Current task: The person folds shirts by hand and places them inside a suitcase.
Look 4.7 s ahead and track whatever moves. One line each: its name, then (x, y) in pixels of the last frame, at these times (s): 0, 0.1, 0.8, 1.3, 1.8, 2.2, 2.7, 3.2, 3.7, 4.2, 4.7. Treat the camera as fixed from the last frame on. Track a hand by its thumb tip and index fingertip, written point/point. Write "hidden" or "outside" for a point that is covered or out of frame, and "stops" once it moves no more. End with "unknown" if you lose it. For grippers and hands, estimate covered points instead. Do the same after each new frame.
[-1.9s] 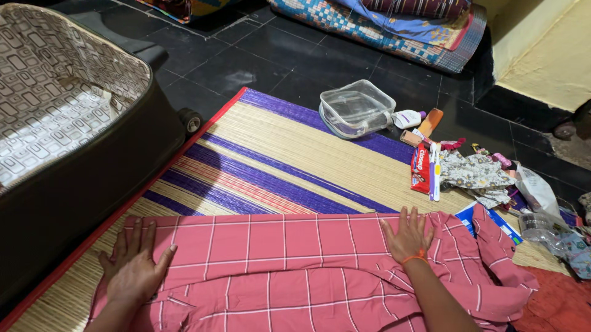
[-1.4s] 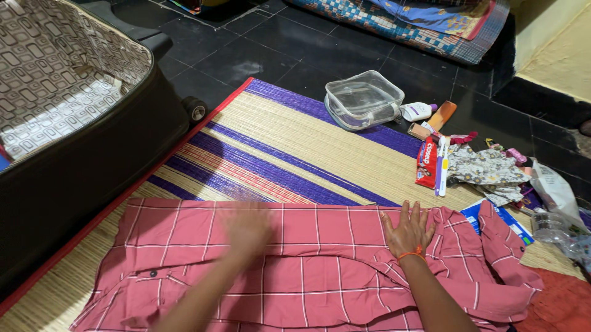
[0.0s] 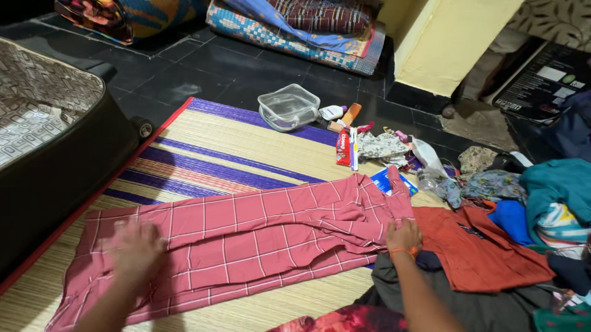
pink checked shirt: (245, 247) (247, 242) (255, 244) (248, 245) (257, 240) (266, 241) (266, 242) (265, 238) (264, 233) stops
left hand: (166, 240)/(150, 223) (201, 245)/(188, 225) (235, 215)/(233, 217) (210, 218)/(216, 219) (185, 272)/(202, 268) (220, 299)/(231, 294) (202, 296)/(219, 289) (170, 217)/(186, 215) (231, 233)/(242, 203) (226, 226)/(235, 214) (219, 214)/(230, 208)
right hand: (389, 220)/(403, 216) (393, 221)/(410, 218) (325, 194)/(324, 192) (333, 207)/(341, 206) (322, 214)/(332, 195) (337, 212)/(325, 194) (360, 238)/(354, 230) (344, 195)/(345, 194) (351, 194)/(361, 178) (349, 212)/(343, 198) (357, 202)/(359, 194)

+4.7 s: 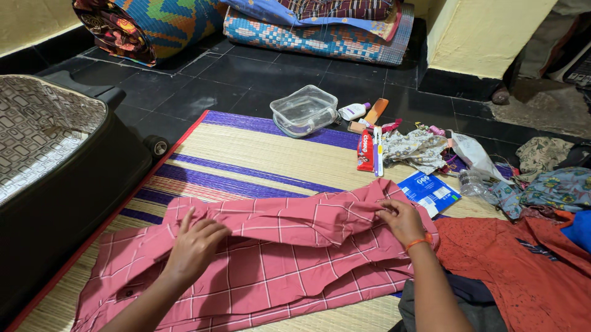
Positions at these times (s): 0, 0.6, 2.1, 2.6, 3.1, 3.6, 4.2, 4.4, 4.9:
pink checked shirt: (268, 256) (277, 258) (267, 264) (265, 268) (277, 263) (273, 264) (265, 259) (256, 264) (254, 264)
left hand: (216, 240)/(227, 233) (275, 236)/(268, 219) (301, 284)/(310, 273) (194, 258)/(178, 234) (167, 237)/(171, 239) (168, 269)/(168, 259) (151, 213)/(143, 218) (146, 211)/(136, 215) (153, 239)/(142, 233)
right hand: (377, 215)/(379, 205) (373, 224)/(377, 217) (382, 211)/(392, 222) (317, 237)/(323, 227) (314, 260)/(316, 226) (314, 260)/(316, 224) (301, 273)/(301, 232) (304, 285)/(288, 255) (322, 281)/(313, 259)

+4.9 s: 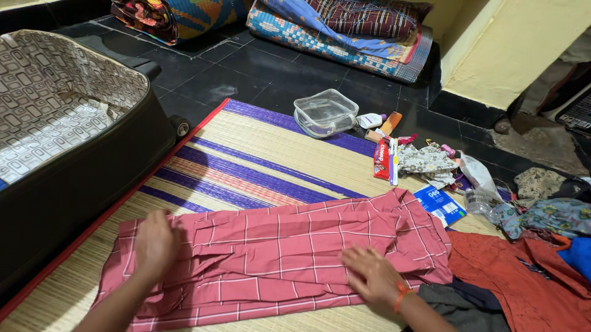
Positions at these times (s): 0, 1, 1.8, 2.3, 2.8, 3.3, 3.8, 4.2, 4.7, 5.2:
pink checked shirt: (282, 258) (284, 257) (292, 249) (276, 255) (279, 260) (214, 254) (278, 223) (292, 237) (291, 240) (296, 239)
left hand: (182, 223)/(169, 216) (224, 253)/(211, 219) (244, 243)/(232, 218) (167, 253)/(116, 252) (162, 257)/(140, 268) (73, 235)/(69, 244) (281, 163)/(283, 178) (258, 241)/(240, 219) (278, 296)/(259, 243) (276, 298)/(259, 244)
right hand: (349, 281)/(340, 259) (303, 230)/(311, 206) (351, 214)/(356, 195) (301, 221)/(307, 198) (252, 252)/(262, 226) (183, 251)/(198, 222) (324, 178)/(291, 180) (362, 205)/(338, 205) (329, 231)/(348, 211) (266, 230)/(279, 200)

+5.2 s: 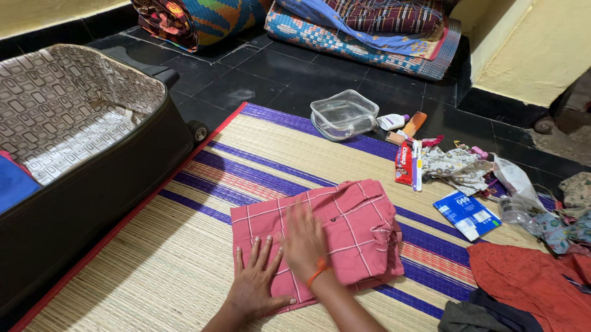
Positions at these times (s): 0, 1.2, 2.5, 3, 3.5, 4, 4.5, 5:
pink checked shirt: (316, 242) (316, 245) (316, 249) (316, 252) (247, 173) (289, 235) (291, 237) (287, 227)
left hand: (296, 300)/(279, 246) (294, 252)/(278, 221) (294, 256)/(279, 220) (244, 253)/(231, 254) (259, 137)/(256, 138) (351, 268)/(342, 264) (282, 255)/(261, 226) (260, 164)/(254, 162)
right hand: (286, 232)/(299, 202) (372, 207)/(376, 213) (351, 227)/(370, 213) (353, 231)/(371, 218) (303, 226)/(318, 220) (401, 241)/(399, 237) (312, 237)/(326, 214) (343, 236)/(358, 223)

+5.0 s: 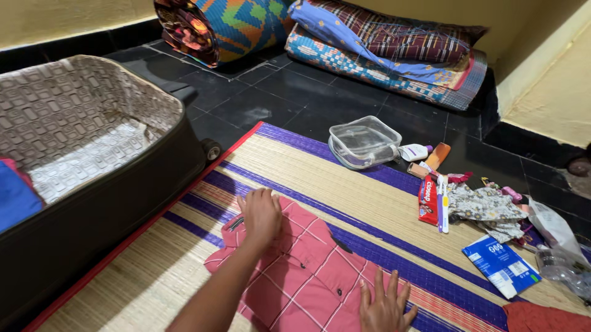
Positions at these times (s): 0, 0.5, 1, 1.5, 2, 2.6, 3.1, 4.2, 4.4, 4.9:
pink checked shirt: (300, 269) (308, 270) (303, 277) (300, 282) (304, 286) (312, 279) (315, 279) (310, 288) stops
left hand: (277, 196)/(270, 193) (287, 195)/(276, 199) (247, 209)/(238, 205) (214, 260)/(209, 275) (273, 267)/(246, 239) (280, 259)/(280, 249) (292, 263)/(291, 254) (287, 275)/(288, 257) (302, 276)/(297, 244) (298, 275)/(294, 245)
right hand: (362, 283)/(380, 269) (361, 284)/(380, 270) (360, 282)/(380, 266) (364, 284)/(383, 269) (353, 275)/(371, 259) (308, 277)/(316, 262) (311, 279)/(316, 268) (301, 288)/(306, 281) (302, 262)/(311, 241) (362, 289)/(381, 267)

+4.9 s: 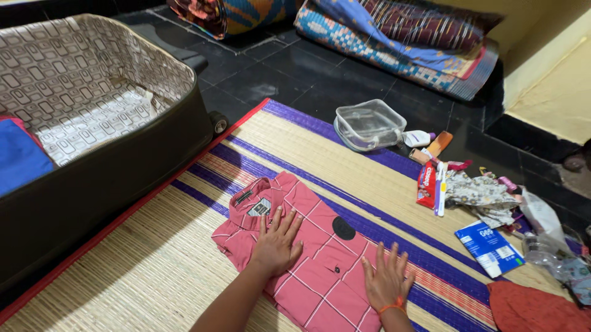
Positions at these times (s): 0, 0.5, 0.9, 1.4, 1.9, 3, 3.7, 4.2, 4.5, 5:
pink checked shirt: (314, 256) (311, 249) (296, 258) (184, 178) outside outside outside outside (35, 202) hidden
left hand: (302, 243)/(299, 216) (258, 241)/(225, 249) (253, 238)/(249, 228) (91, 137)/(103, 125) outside outside outside (16, 183)/outside (102, 189)/(70, 168) (280, 274)/(275, 237)
right hand: (360, 259)/(379, 241) (374, 263)/(394, 254) (361, 285)/(368, 270) (283, 183)/(285, 160) outside outside outside/(4, 208) outside (209, 198)/(216, 186) outside

